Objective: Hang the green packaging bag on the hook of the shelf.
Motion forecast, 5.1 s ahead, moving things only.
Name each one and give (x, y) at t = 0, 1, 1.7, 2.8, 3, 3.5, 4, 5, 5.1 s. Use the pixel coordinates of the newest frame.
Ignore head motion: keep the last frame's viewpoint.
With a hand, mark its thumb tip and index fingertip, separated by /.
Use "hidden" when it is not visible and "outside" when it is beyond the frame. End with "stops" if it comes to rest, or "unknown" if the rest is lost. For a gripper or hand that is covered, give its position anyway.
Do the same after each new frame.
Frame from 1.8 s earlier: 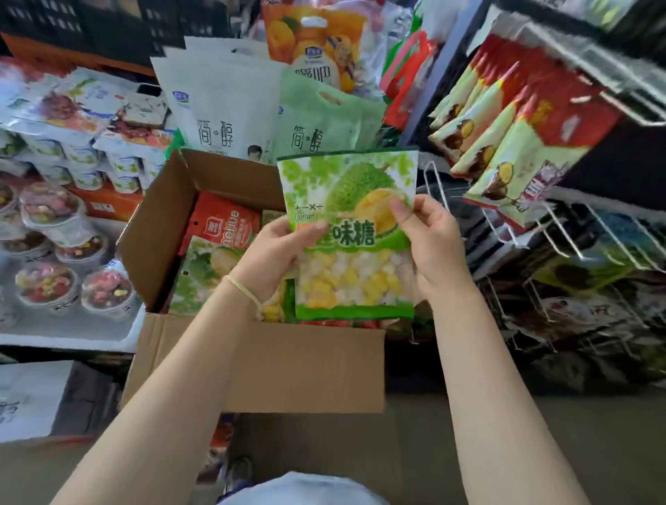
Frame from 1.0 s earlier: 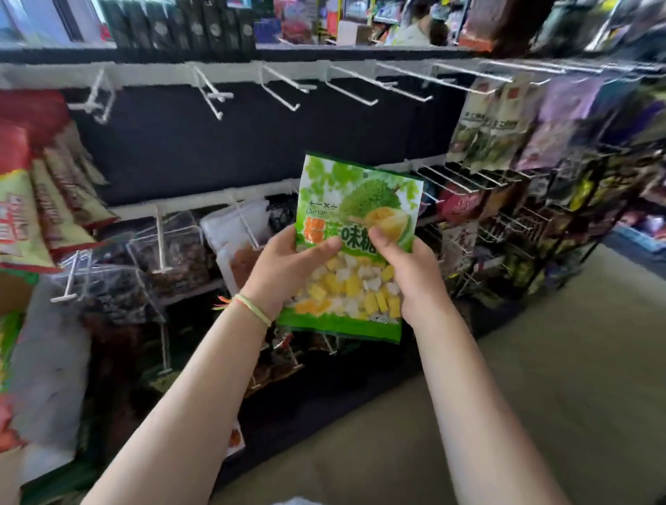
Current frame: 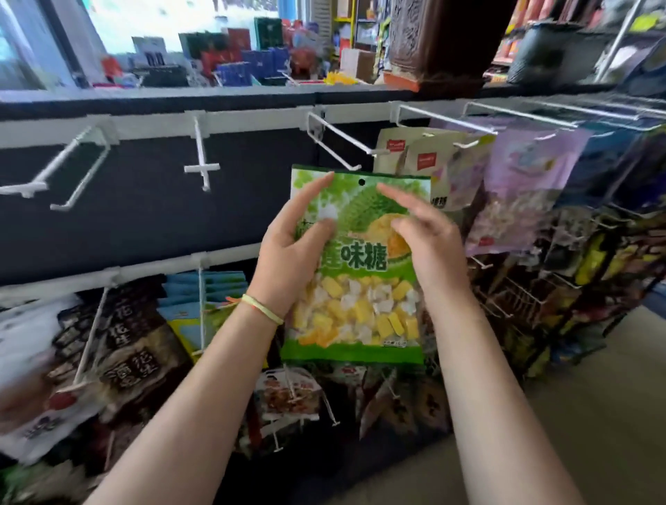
green durian candy bag: (357, 267) (384, 224) (157, 348) stops
left hand: (330, 221)/(331, 176) (316, 232)/(319, 198) outside outside outside outside outside outside outside
right hand: (396, 219)/(382, 184) (378, 220)/(365, 191) outside outside outside outside outside outside outside

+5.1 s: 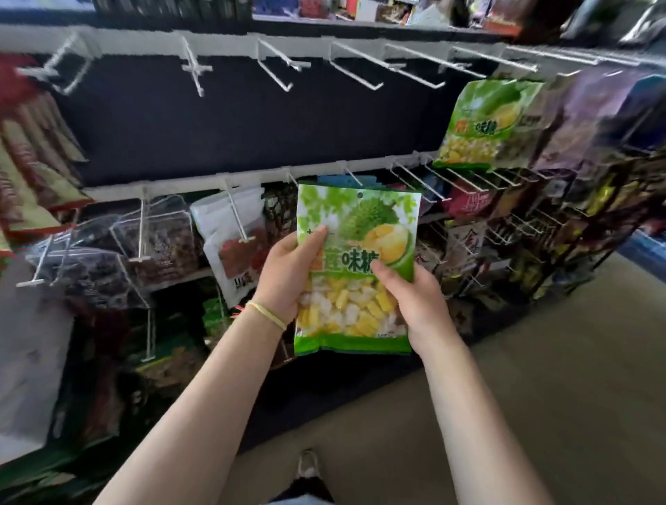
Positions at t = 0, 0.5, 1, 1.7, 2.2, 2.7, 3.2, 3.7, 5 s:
green durian candy bag: (356, 271) (463, 173) (516, 139) (507, 133) (499, 140) (473, 128) (478, 121) stops
left hand: (325, 229)/(336, 239) (448, 160)/(448, 125) (506, 127)/(506, 96) (503, 120)/(499, 89) (496, 124)/(493, 94) (473, 142)/(467, 106) (448, 193)/(446, 195) (257, 374)/(263, 371) outside
right hand: (374, 262)/(373, 259) (481, 162)/(510, 146) (532, 123)/(535, 99) (527, 112)/(530, 86) (522, 114)/(524, 89) (483, 145)/(501, 108) (473, 204)/(464, 207) (301, 334)/(287, 350) outside

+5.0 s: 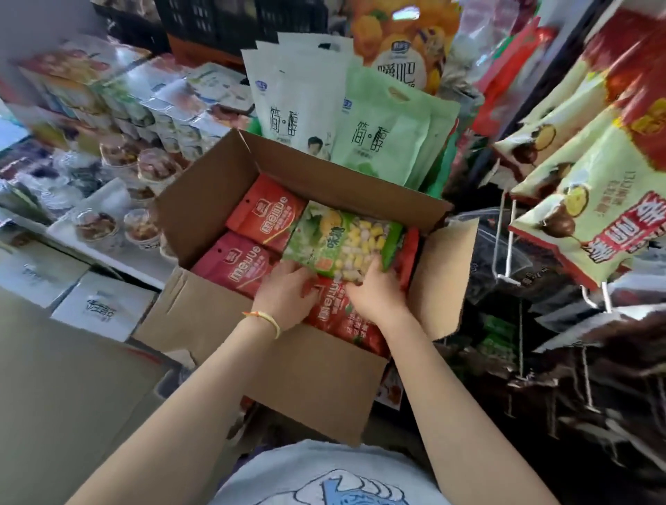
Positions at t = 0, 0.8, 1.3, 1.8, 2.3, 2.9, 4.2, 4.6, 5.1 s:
green durian candy bag: (343, 243) (294, 235) (308, 210) outside outside outside outside outside outside
left hand: (315, 290)/(314, 276) (266, 232)/(261, 254) (300, 189)/(306, 178) outside outside outside outside outside (576, 486)/(603, 495)
right hand: (346, 282)/(377, 250) (318, 246)/(324, 240) (371, 224)/(384, 230) outside outside outside outside outside (659, 499)/(641, 477)

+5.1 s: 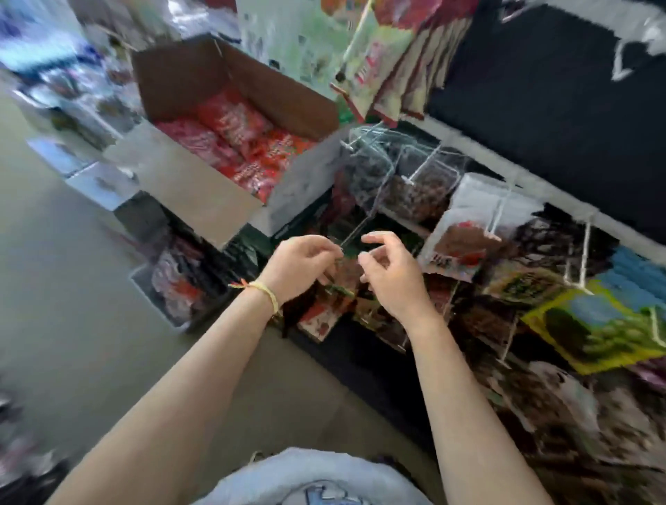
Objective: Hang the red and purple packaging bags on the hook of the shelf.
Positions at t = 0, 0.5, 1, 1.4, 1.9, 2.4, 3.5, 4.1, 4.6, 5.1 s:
red gummy candy bag: (253, 179) (253, 179) (253, 179) (253, 181) (242, 144) (220, 48) (616, 211) outside outside outside
left hand: (328, 256)/(340, 261) (237, 167)/(246, 169) (226, 160)/(225, 162) (222, 157)/(227, 139) (227, 133)/(222, 117) (199, 53)/(215, 59) (630, 187)/(662, 127) outside outside outside
right hand: (361, 252)/(358, 242) (251, 120)/(261, 103) (243, 167)/(265, 157) (243, 154)/(270, 165) (233, 119)/(238, 126) (219, 43)/(235, 53) outside outside outside outside

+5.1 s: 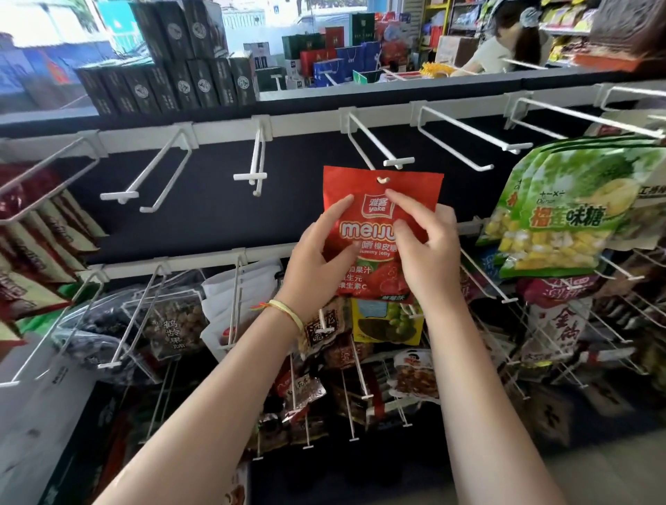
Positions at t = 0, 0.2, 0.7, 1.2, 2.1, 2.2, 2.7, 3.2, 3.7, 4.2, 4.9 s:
purple gummy candy bag: outside outside outside outside outside outside outside outside (493, 403) (510, 238) (497, 239)
left hand: (353, 245)/(351, 198) (298, 273)/(311, 253) outside outside outside outside outside outside (485, 376)/(492, 365) (505, 221)/(489, 183) (496, 219)/(478, 178)
right hand: (400, 218)/(392, 191) (395, 252)/(384, 232) outside outside outside outside outside outside (578, 359)/(538, 342) (527, 180)/(523, 184) (508, 172)/(504, 181)

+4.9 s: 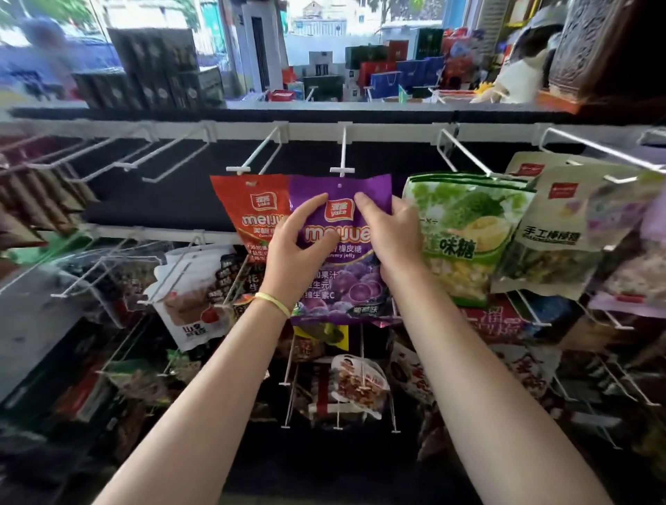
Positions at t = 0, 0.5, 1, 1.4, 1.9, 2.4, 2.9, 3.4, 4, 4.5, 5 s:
purple gummy candy bag: (341, 250) (343, 230) (347, 217) stops
pink gummy candy bag: outside outside outside outside outside outside outside outside (96, 396) (259, 295) (270, 256)
left hand: (336, 232)/(325, 194) (329, 238)/(328, 191) (112, 405)/(126, 406) outside outside outside outside outside (15, 354)/(43, 348) (231, 255)/(240, 225) (238, 221)/(235, 187)
right hand: (357, 193)/(355, 200) (358, 213)/(364, 219) (157, 389)/(164, 399) outside outside outside outside outside (61, 371)/(60, 376) (260, 263)/(249, 237) (266, 218)/(251, 181)

